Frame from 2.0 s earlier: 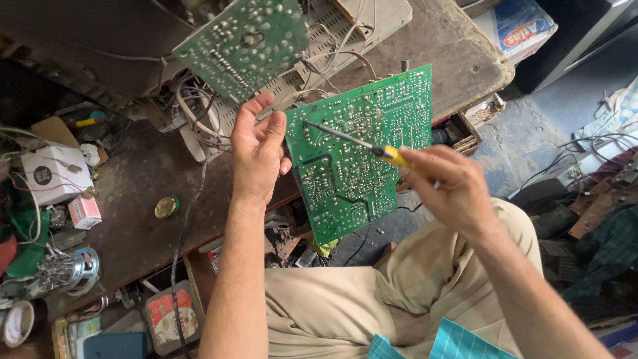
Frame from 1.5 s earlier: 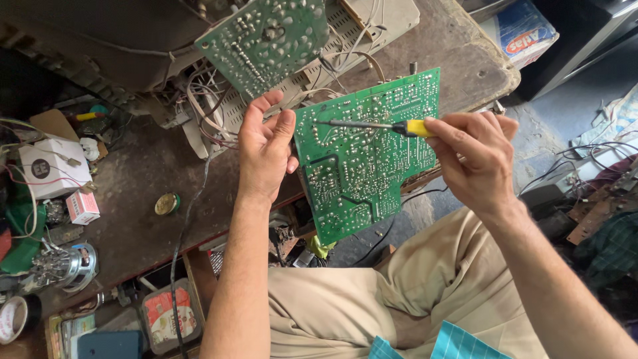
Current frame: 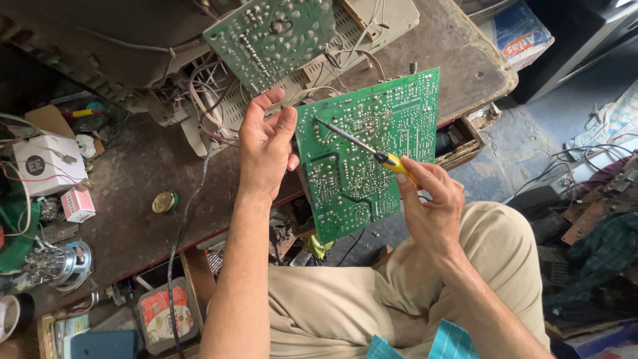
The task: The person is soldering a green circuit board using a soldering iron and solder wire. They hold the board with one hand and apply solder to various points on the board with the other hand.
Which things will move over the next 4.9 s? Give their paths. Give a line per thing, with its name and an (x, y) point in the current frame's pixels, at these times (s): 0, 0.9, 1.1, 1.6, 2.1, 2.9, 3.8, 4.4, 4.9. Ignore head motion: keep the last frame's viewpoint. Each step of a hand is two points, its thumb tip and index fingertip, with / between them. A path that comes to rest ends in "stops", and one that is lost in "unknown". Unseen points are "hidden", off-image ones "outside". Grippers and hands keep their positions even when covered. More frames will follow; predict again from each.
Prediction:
yellow-handled soldering iron: (382, 158) (398, 162) (398, 177) (401, 182) (418, 166) (414, 146) (399, 148) stops
large green circuit board: (368, 152) (363, 152) (353, 156) (341, 160) (360, 157) (372, 156) stops
left hand: (290, 108)/(283, 94) (285, 112)/(276, 96) (271, 116)/(263, 102) (252, 126)/(243, 111) (282, 175)/(250, 156) (311, 145)/(300, 145) (308, 141)/(300, 139) (307, 142)/(299, 140) (296, 142)/(274, 132)
right hand: (401, 174)/(404, 157) (416, 184)/(420, 164) (415, 199)/(422, 180) (416, 205)/(423, 187) (435, 188)/(443, 169) (438, 164)/(444, 143) (423, 165)/(425, 147) (420, 165)/(422, 146) (420, 164)/(420, 146)

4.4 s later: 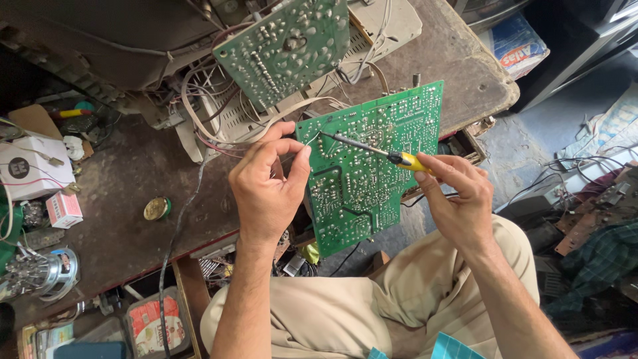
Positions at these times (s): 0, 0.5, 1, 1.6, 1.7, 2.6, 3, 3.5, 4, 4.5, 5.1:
yellow-handled soldering iron: (395, 157) (394, 157) (393, 155) (400, 152) (397, 152) (424, 157) (453, 157) (458, 161) (447, 163) (396, 178) (386, 175)
large green circuit board: (368, 165) (368, 165) (368, 163) (368, 163) (368, 163) (366, 164) (358, 164) stops
short solder wire: (313, 139) hidden hidden hidden hidden hidden hidden hidden (258, 165) (287, 149) (323, 130)
left hand: (306, 150)/(297, 148) (294, 149)/(272, 138) (297, 135)/(280, 111) (297, 133)/(281, 105) (296, 132)/(281, 105) (294, 133)/(279, 105) (285, 134)/(272, 109) (279, 132)/(266, 109) (271, 175)/(244, 176) (279, 150)/(268, 149) (314, 146)/(307, 143)
right hand: (418, 174)/(420, 156) (418, 173)/(419, 155) (417, 172)/(417, 155) (423, 170)/(425, 152) (421, 171)/(424, 154) (442, 177)/(451, 159) (463, 185)/(474, 169) (465, 189)/(478, 175) (453, 192)/(466, 177) (412, 206)/(420, 184) (400, 203)/(408, 182)

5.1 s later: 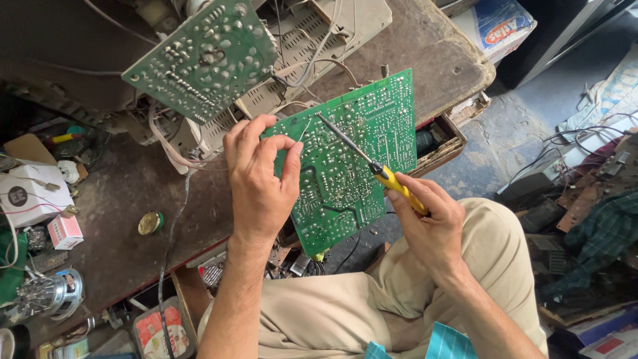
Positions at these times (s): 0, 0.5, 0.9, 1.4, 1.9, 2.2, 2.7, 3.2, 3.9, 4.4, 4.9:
yellow-handled soldering iron: (376, 168) (370, 168) (368, 169) (365, 168) (366, 167) (368, 168) (371, 168) (367, 168) (365, 169) (362, 174) (362, 174)
left hand: (298, 146)/(289, 145) (299, 145)/(288, 141) (281, 126)/(271, 129) (291, 100)/(284, 89) (296, 103)/(303, 105) (299, 101)/(294, 107) (296, 100)/(281, 63) (295, 102)/(283, 69) (295, 101)/(281, 62) (293, 102)/(276, 62) (293, 102)/(276, 64)
right hand: (392, 194)/(398, 173) (389, 194)/(393, 173) (387, 195)/(389, 174) (384, 194)/(386, 174) (384, 193)/(387, 173) (386, 192)/(388, 172) (389, 193)/(393, 172) (384, 193)/(388, 173) (382, 194)/(386, 174) (376, 201)/(382, 181) (376, 199)/(382, 179)

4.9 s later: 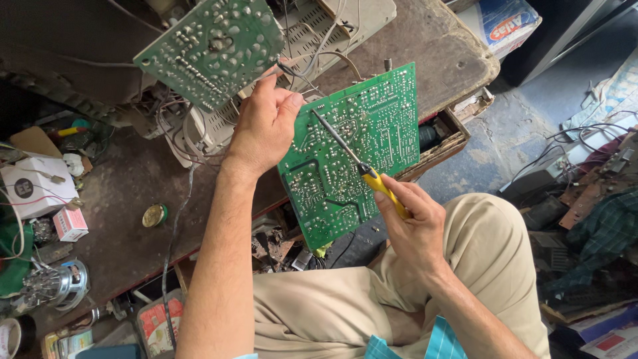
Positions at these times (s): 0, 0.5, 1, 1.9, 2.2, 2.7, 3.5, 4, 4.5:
yellow-handled soldering iron: (365, 170) (389, 163) (424, 151) (409, 150) (406, 138) (396, 138) (392, 141) (390, 143) (389, 146)
short solder wire: hidden hidden hidden (298, 121) (311, 127) stops
left hand: (297, 97)/(280, 58) (298, 95)/(285, 71) (306, 100)/(285, 80) (294, 134)/(285, 132) (307, 140)/(298, 136) (303, 143)/(296, 143) (308, 142)/(300, 140) (306, 143)/(298, 140) (303, 139)/(296, 138)
right hand: (378, 195)/(384, 175) (401, 192)/(406, 171) (435, 184)/(443, 165) (428, 175)/(434, 154) (431, 153)/(438, 135) (418, 154)/(426, 137) (413, 155)/(416, 137) (410, 156)/(413, 138) (408, 159)/(415, 143)

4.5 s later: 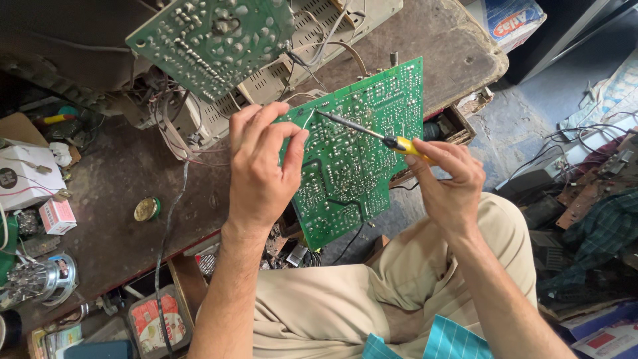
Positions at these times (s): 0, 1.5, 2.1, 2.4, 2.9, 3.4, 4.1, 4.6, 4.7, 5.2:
yellow-handled soldering iron: (390, 142) (384, 149) (402, 163) (384, 167) (376, 165) stops
short solder wire: (309, 119) (304, 123) (304, 131) (305, 129) (307, 124) stops
left hand: (303, 133)/(295, 131) (300, 137)/(292, 137) (298, 145)/(289, 142) (299, 142)/(292, 139) stops
right hand: (409, 156)/(416, 139) (401, 165)/(408, 149) (415, 191)/(425, 169) (402, 192)/(409, 173) (394, 189)/(399, 171) stops

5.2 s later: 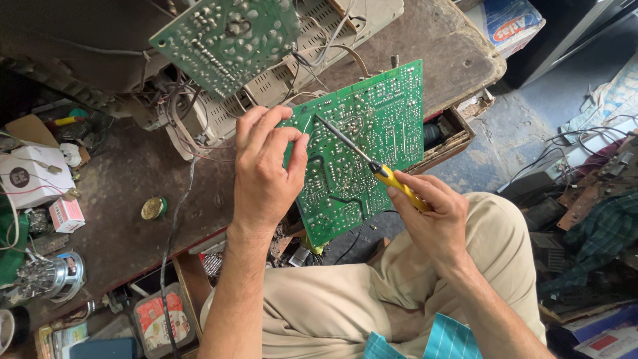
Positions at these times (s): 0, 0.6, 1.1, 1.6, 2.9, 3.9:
yellow-handled soldering iron: (375, 167) (373, 169) (374, 169) (373, 169) (393, 158) (380, 158)
right hand: (393, 191)/(398, 173) (391, 193)/(396, 175) (391, 193)/(396, 175) (390, 194)/(395, 176) (409, 186)/(416, 166) (399, 186)/(402, 165)

